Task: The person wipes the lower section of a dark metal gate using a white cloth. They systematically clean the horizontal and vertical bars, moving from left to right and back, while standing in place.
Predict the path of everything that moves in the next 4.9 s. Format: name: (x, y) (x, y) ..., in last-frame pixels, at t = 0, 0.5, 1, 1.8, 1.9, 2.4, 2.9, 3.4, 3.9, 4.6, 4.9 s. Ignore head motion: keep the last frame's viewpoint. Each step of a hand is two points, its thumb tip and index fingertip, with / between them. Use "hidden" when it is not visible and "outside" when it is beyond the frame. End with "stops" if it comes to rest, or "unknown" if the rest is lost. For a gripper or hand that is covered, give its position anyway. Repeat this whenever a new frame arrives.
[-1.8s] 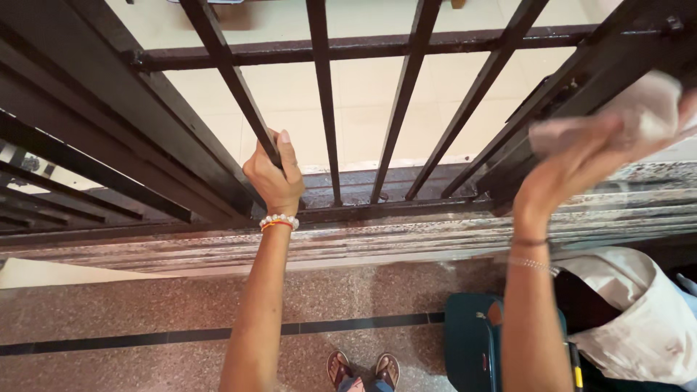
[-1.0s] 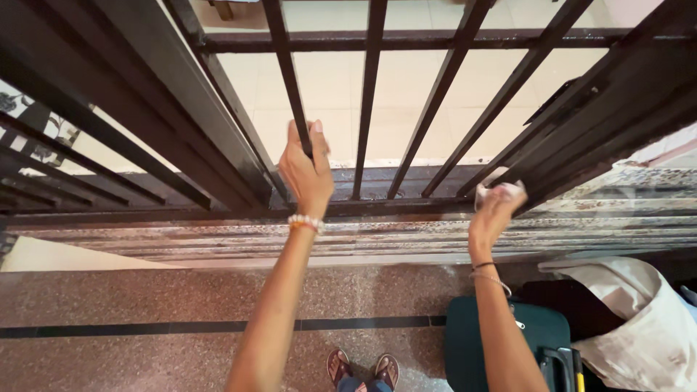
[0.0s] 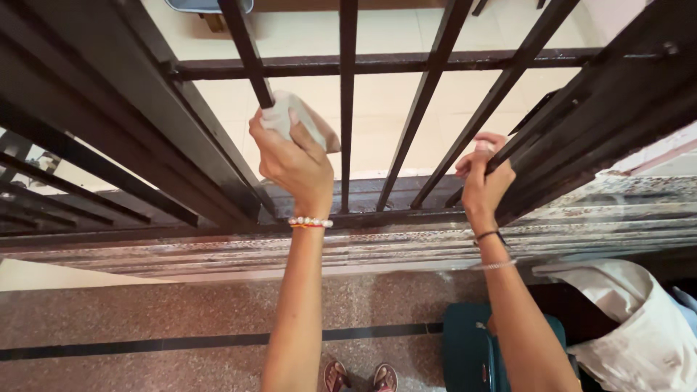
white cloth: (298, 122) (315, 196) (204, 99) (271, 194) (271, 196) (209, 107) (272, 193) (276, 180) (307, 185) (124, 137) (148, 136)
dark metal barred gate: (418, 112) (419, 111) (427, 116) (429, 116) (429, 115) (430, 115) stops
left hand: (292, 114)/(265, 108) (313, 195)/(294, 184) (204, 88)/(141, 73) (269, 184)/(258, 173) (271, 188)/(262, 178) (214, 84)/(187, 67) (270, 181)/(264, 174) (298, 171)/(293, 153) (310, 172)/(302, 162) (157, 135)/(32, 152) (182, 124)/(173, 101)
right hand: (482, 139)/(475, 139) (485, 146)/(465, 160) (489, 147)/(469, 160) (488, 144)/(470, 162) (489, 144)/(470, 160) (490, 148)/(471, 161) (492, 148)/(474, 164) (494, 151)/(474, 164) (493, 152)/(475, 168) (489, 153)/(470, 163) (489, 148)/(474, 163)

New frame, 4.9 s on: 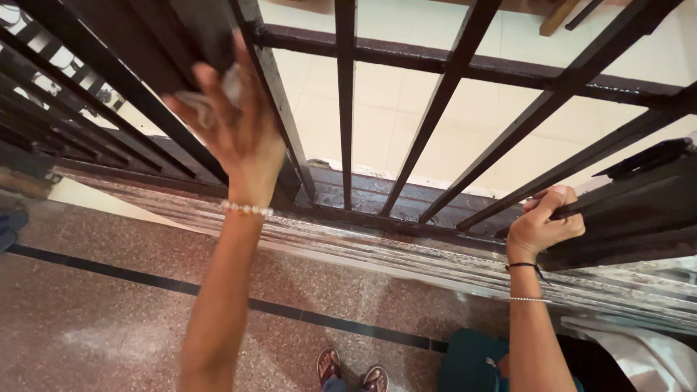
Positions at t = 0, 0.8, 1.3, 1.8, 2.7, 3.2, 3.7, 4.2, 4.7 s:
white cloth: (216, 96) (243, 152) (256, 138) (256, 193) (189, 101) (273, 201) (230, 165) (201, 134) (263, 197)
dark metal barred gate: (510, 135) (515, 146) (533, 157) (536, 168) (551, 178) (560, 185) (545, 176) stops
left hand: (248, 90)/(247, 66) (278, 149)/(276, 144) (274, 143)/(184, 117) (244, 187)/(242, 172) (198, 110)/(124, 61) (270, 199)/(234, 184) (215, 117)/(234, 116) (200, 81)/(233, 97) (243, 177)/(254, 164)
right hand: (562, 186)/(539, 197) (569, 189)/(544, 202) (581, 192)/(557, 212) (588, 196)/(558, 200) (605, 213)/(598, 211) (610, 218)/(610, 219) (605, 202)/(587, 204) (598, 202)/(571, 209) (607, 205)/(597, 212)

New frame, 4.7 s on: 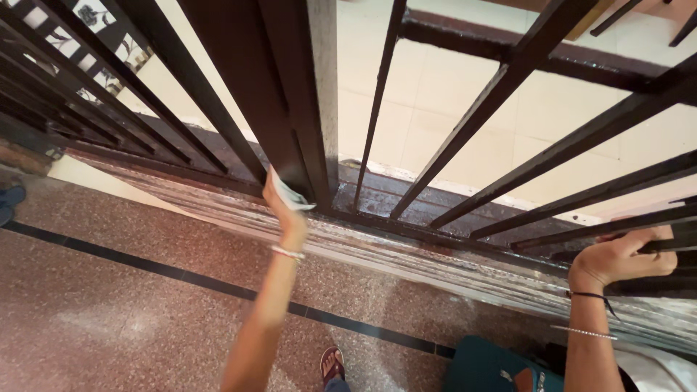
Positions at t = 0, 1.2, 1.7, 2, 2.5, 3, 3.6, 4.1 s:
white cloth: (290, 194) (290, 64) (329, 190) (313, 165) (331, 118) (327, 202) (277, 189) (244, 96)
dark metal barred gate: (588, 194) (596, 186) (595, 179) (600, 181) (596, 185) (602, 193) (599, 184) (595, 186)
left hand: (271, 172)/(282, 158) (322, 39)/outside (313, 198)/(353, 167) (336, 164)/(318, 168) (349, 134)/(348, 83) (325, 203)/(284, 184) (271, 155)/(283, 162) (212, 36)/(241, 21)
right hand: (654, 229)/(639, 234) (656, 221)/(619, 236) (661, 218)/(623, 234) (660, 220)/(620, 237) (660, 219)/(622, 234) (666, 228)/(624, 233) (662, 221)/(620, 237) (660, 222)/(618, 236)

